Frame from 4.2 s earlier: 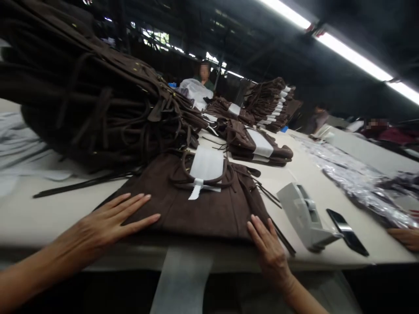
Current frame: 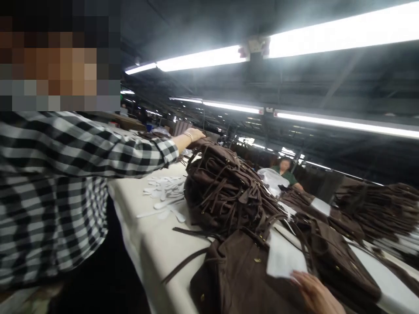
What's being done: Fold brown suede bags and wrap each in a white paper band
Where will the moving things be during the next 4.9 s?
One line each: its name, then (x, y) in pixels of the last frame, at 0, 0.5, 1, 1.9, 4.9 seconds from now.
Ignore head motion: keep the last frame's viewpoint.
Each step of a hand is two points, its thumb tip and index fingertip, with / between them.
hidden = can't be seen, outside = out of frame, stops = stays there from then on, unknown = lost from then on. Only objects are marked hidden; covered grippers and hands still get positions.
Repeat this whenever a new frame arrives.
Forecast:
brown suede bag: (255, 275) (264, 289) (276, 311) outside outside
white paper band: (287, 257) (288, 278) (289, 307) outside outside

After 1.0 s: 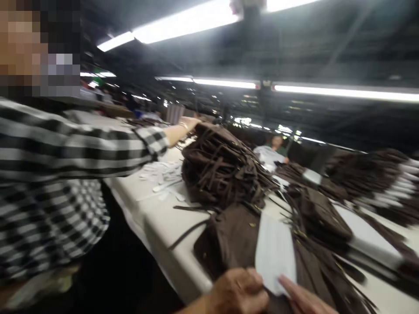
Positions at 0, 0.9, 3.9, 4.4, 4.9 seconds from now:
brown suede bag: (265, 257) (272, 270) (273, 275) stops
white paper band: (275, 253) (273, 287) (277, 281) (276, 280) (271, 277)
left hand: (249, 279)/(250, 271) (261, 298)/(276, 297) (276, 273)/(261, 271) (281, 251)/(267, 258) (267, 243)/(262, 252)
right hand: (288, 292)/(276, 280) outside (289, 275)/(287, 282) (278, 299)/(279, 305) (286, 310)/(284, 305)

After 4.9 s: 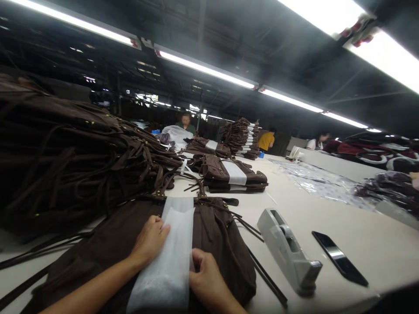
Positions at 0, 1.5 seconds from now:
white paper band: (167, 255) (171, 247)
left hand: (167, 224)/(166, 234) (163, 210)/(168, 214)
right hand: (177, 274)/(178, 269) (184, 254)/(193, 248)

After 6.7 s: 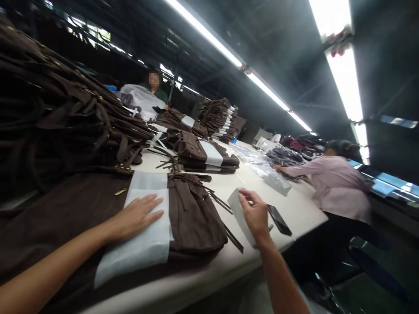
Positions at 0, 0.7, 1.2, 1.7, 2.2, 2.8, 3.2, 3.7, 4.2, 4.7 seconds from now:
piece of clear tape: hidden (261, 211) (268, 218) (270, 236) (256, 235) (150, 189) (151, 194) (151, 197) hidden hidden
left hand: (160, 212)/(161, 200) (157, 211)/(160, 199) (157, 210)/(158, 198) (153, 210)/(156, 197) (162, 212)/(161, 200) (161, 213)/(161, 200) (160, 212)/(158, 200) (157, 214)/(151, 204) stops
right hand: (241, 193)/(239, 191) (264, 211)/(263, 216) (277, 215)/(272, 218) (274, 236)/(270, 240) (254, 239)/(252, 237) (152, 186)/(152, 188) (153, 192)/(155, 192) (150, 197)/(158, 199) (207, 183)/(211, 187) (259, 205)/(260, 215)

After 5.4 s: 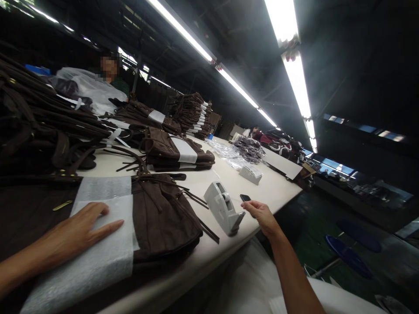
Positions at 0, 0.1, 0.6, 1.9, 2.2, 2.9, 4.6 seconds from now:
piece of clear tape: (238, 201) (240, 203) (242, 223) (105, 201) (104, 203) (111, 195) (111, 195)
left hand: (117, 218)/(109, 216) (116, 219)/(108, 215) (115, 218)/(107, 213) (103, 226)/(108, 223) (103, 227)/(110, 222) (100, 227)/(88, 224) (106, 220)/(98, 222)
right hand: (243, 202)/(242, 207) (246, 204)/(245, 209) (241, 225)/(243, 235) (100, 191)/(101, 199) (98, 194)/(101, 201) (111, 196)/(131, 195) (239, 225)/(242, 234)

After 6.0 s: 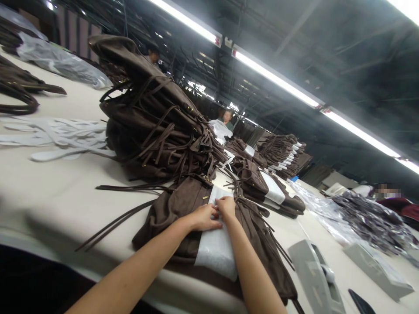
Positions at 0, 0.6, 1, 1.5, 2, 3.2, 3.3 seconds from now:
right hand: (216, 200)/(216, 203) (217, 202)/(216, 204) (216, 203)/(221, 201) (218, 203)/(220, 207) (218, 203)/(220, 204) (215, 215)/(224, 215) (218, 213)/(223, 213)

